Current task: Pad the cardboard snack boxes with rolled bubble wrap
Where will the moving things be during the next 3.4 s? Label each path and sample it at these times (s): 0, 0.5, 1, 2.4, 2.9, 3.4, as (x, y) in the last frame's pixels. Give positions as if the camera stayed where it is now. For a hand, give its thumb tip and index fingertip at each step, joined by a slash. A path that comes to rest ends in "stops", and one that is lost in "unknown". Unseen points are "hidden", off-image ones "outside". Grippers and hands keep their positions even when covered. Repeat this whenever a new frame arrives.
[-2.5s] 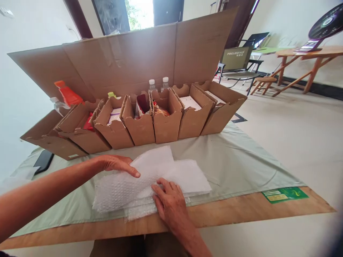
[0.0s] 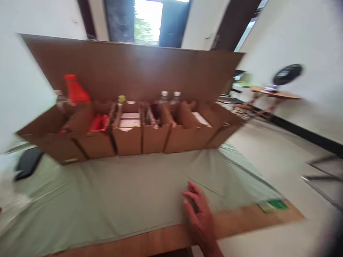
cardboard box holding a white carton: (225, 125) (225, 125) (232, 135) (181, 160) (182, 157) (184, 154)
right hand: (189, 200)/(185, 197) (246, 162)/(239, 152) (246, 138)/(240, 138) (205, 173)/(202, 162) (210, 168)/(209, 151) (162, 171)/(159, 155)

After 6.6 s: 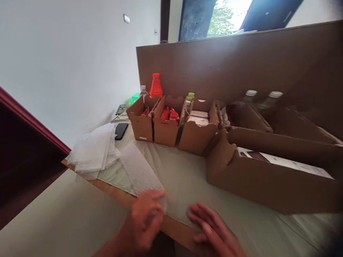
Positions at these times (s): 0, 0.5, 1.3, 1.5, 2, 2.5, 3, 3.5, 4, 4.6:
bubble wrap strip: (140, 173) (187, 212) (187, 204) (188, 204) (186, 202) (188, 203) (189, 206) (188, 211) (186, 216) (187, 209)
left hand: (157, 211)/(160, 213) outside (172, 224)/(176, 204) (174, 222)/(178, 202) (180, 239)/(185, 222) (176, 223)/(180, 217) (179, 223)/(183, 219) (179, 227)/(184, 222) (177, 225)/(181, 217) (170, 210)/(164, 195)

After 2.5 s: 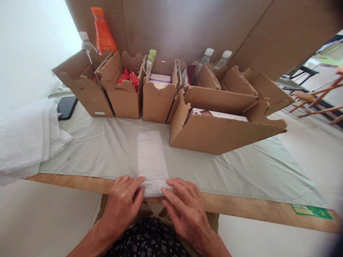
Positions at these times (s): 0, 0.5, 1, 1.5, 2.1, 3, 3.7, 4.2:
bubble wrap strip: (152, 166) (152, 168) (151, 172) (149, 177) (151, 170) (168, 189) (221, 92) (196, 106)
left hand: (141, 184)/(145, 179) (143, 184)/(148, 179) (143, 187)/(147, 182) (141, 186)/(145, 179) (133, 177)/(130, 165) (160, 184)/(157, 180) (180, 152)/(174, 130) (178, 154)/(175, 131)
right hand: (169, 195)/(160, 187) (168, 190)/(161, 180) (168, 185)/(161, 175) (166, 183)/(158, 179) (165, 175)/(160, 166) (178, 196)/(174, 179) (233, 88)/(231, 94) (194, 103)/(197, 106)

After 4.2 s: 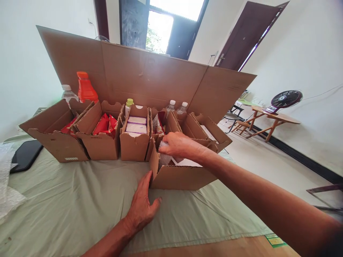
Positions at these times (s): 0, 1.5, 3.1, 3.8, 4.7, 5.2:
cardboard box holding a white carton: (183, 166) (187, 166) hidden (245, 162) (225, 140) (225, 140)
green-stained cardboard box holding a white carton: (210, 132) (210, 132) (210, 132) (210, 132) (211, 143) (261, 222)
bubble wrap strip: (165, 151) (161, 157) hidden (258, 167) hidden hidden
left hand: (156, 198)/(151, 171) (166, 191)/(154, 164) outside/(257, 242) (189, 217)/(196, 209) (186, 216)/(195, 207) (183, 199)/(178, 180)
right hand: (163, 149)/(166, 152) (206, 183)/(204, 173) unknown

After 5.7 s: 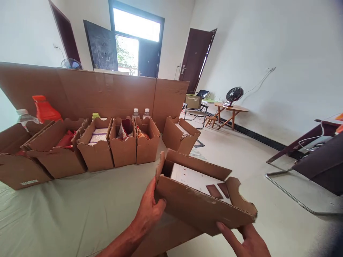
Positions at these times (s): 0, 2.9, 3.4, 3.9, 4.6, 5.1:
green-stained cardboard box holding a white carton: (201, 194) (138, 157) stops
bubble wrap strip: hidden (83, 226) (73, 237) (71, 233) (68, 234) (66, 229)
left hand: (164, 199)/(163, 175) outside outside outside/(51, 256) outside outside/(60, 254)
right hand: (218, 218)/(221, 210) (130, 238)/(117, 227) (105, 250)/outside (93, 245)/(88, 241) outside (92, 253)/(78, 256)

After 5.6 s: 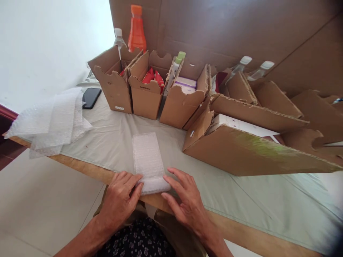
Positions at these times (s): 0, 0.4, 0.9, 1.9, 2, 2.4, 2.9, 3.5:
green-stained cardboard box holding a white carton: (252, 141) (252, 141) (252, 141) (252, 141) (252, 141) (252, 141) (248, 142) (239, 145)
bubble wrap strip: (150, 166) (149, 170) (149, 174) (151, 191) (157, 194) (202, 206) (283, 110) (218, 125)
left hand: (140, 181)/(144, 178) (141, 191)/(147, 185) (141, 189)/(145, 181) (145, 192)/(145, 172) (150, 196)/(149, 177) (182, 191)/(180, 181) (191, 157)/(192, 135) (191, 161)/(197, 137)
right hand: (166, 188)/(160, 177) (166, 187)/(159, 179) (163, 186)/(155, 178) (165, 198)/(160, 187) (170, 203)/(171, 177) (219, 217)/(211, 207) (313, 101)/(292, 112) (218, 116)/(215, 119)

